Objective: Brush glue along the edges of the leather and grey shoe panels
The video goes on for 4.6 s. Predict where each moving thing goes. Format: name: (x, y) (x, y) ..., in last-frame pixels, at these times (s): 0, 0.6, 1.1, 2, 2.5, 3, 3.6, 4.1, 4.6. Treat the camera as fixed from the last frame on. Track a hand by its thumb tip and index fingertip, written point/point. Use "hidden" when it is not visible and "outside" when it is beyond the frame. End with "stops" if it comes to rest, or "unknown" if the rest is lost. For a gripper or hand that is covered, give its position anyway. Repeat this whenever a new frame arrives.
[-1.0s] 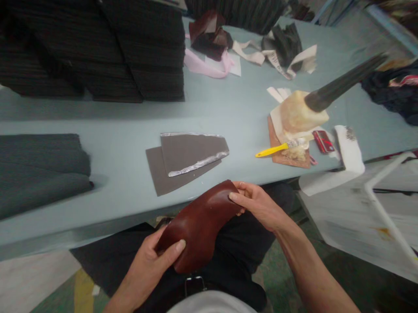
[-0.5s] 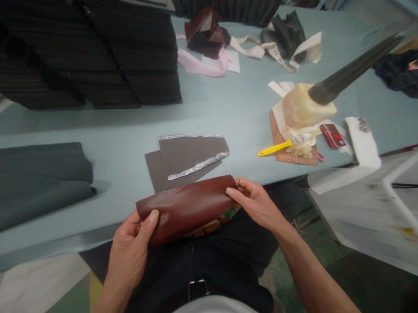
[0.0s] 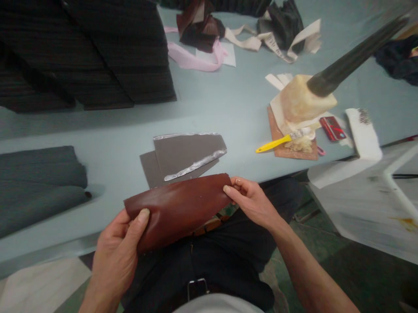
reddish-brown leather panel: (180, 210) (175, 208) (168, 205) (150, 214) (148, 214) (150, 220) (147, 244) (139, 257) (167, 216)
grey panel with glued edges: (187, 155) (187, 155) (185, 155) (181, 170) (176, 172) (179, 176) (184, 173) stops
plain grey panel: (153, 171) (153, 171) (166, 182) (163, 198) (156, 199) (142, 181) stops
left hand: (147, 209)/(149, 200) (155, 216)/(160, 205) (159, 208)/(160, 207) (138, 220)/(143, 215) (138, 219)/(136, 224) (143, 223)/(142, 226) (129, 239)/(141, 229) (136, 230)/(150, 226) unknown
right hand: (222, 187)/(222, 193) (227, 182)/(225, 183) (208, 132)/(206, 127) (200, 170)/(203, 153) (186, 163)/(185, 147) (167, 155)/(160, 148) (169, 194)/(169, 190) (145, 224)/(150, 224) (220, 172)/(192, 201)

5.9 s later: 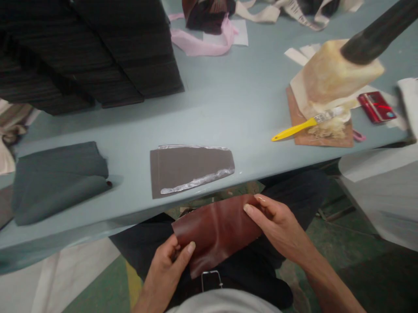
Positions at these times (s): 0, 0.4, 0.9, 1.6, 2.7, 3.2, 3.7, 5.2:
reddish-brown leather panel: (217, 231) (192, 200) (189, 166) (191, 166) (192, 165) stops
left hand: (196, 241)/(196, 238) (163, 206)/(156, 217) (167, 168)/(155, 181) (164, 173)/(157, 181) (165, 175)/(158, 180) (164, 173)/(155, 173) (164, 175)/(155, 174) (159, 176)/(151, 175)
right hand: (243, 205)/(246, 216) (236, 181)/(247, 194) (223, 152)/(233, 161) (221, 156)/(235, 165) (218, 155)/(235, 164) (218, 154)/(236, 164) (216, 156)/(235, 162) (212, 160)/(232, 164)

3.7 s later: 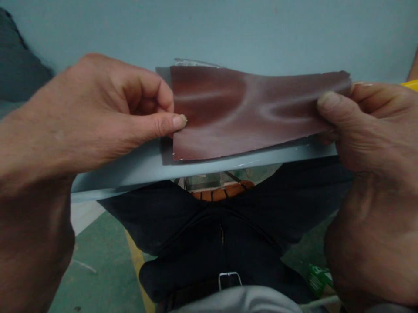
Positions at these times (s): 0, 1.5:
left hand: (181, 122)/(159, 118) (169, 124)/(150, 123)

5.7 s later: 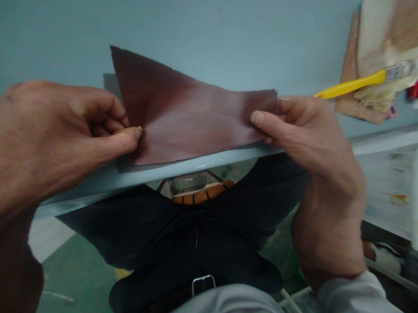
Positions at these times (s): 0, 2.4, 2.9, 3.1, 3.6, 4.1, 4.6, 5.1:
right hand: (242, 115)/(251, 128) (226, 119)/(217, 118) (192, 180)/(188, 149) (191, 179)/(190, 150) (192, 176)/(188, 149) (209, 168)/(205, 144) (227, 165)/(227, 139) (225, 163)/(227, 139)

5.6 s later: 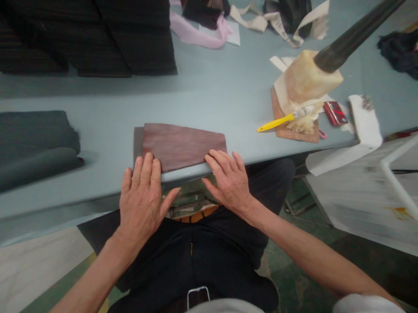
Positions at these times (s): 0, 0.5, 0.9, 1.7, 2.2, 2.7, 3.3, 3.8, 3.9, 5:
reddish-brown leather panel: (182, 147) (181, 149) (179, 147) (185, 149) (188, 142) (182, 149) (185, 149) (171, 150) (173, 154) (196, 219)
left hand: (175, 187)/(158, 159) (172, 187)/(157, 159) (172, 188)/(155, 160) (171, 147)/(156, 126) (160, 146)/(155, 128) (164, 141)/(153, 125) (163, 141)/(144, 124) (150, 144)/(141, 126) (152, 144)/(142, 126) (160, 147)/(147, 128)
right hand: (204, 177)/(201, 159) (203, 181)/(202, 160) (187, 184)/(187, 156) (177, 191)/(175, 162) (144, 160)/(152, 131) (191, 153)/(200, 130) (207, 147)/(215, 128) (177, 166)/(182, 139) (179, 175)/(183, 142) (232, 215)/(217, 211)

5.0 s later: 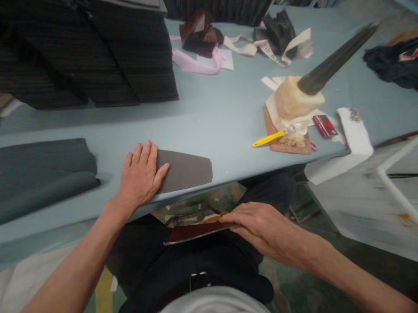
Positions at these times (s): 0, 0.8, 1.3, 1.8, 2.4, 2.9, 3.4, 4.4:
grey panel with glued edges: hidden (182, 180) (167, 193) (153, 204) (181, 176) outside outside hidden
left hand: (166, 164)/(155, 147) (177, 173)/(165, 160) (165, 203)/(169, 193) (64, 217)/(141, 190) (163, 178)/(164, 188) outside outside outside
right hand: (231, 228)/(218, 224) (213, 197)/(209, 216) (239, 202)/(230, 217) (190, 200)/(191, 206) (190, 171)/(192, 173) (227, 153)/(221, 159) stops

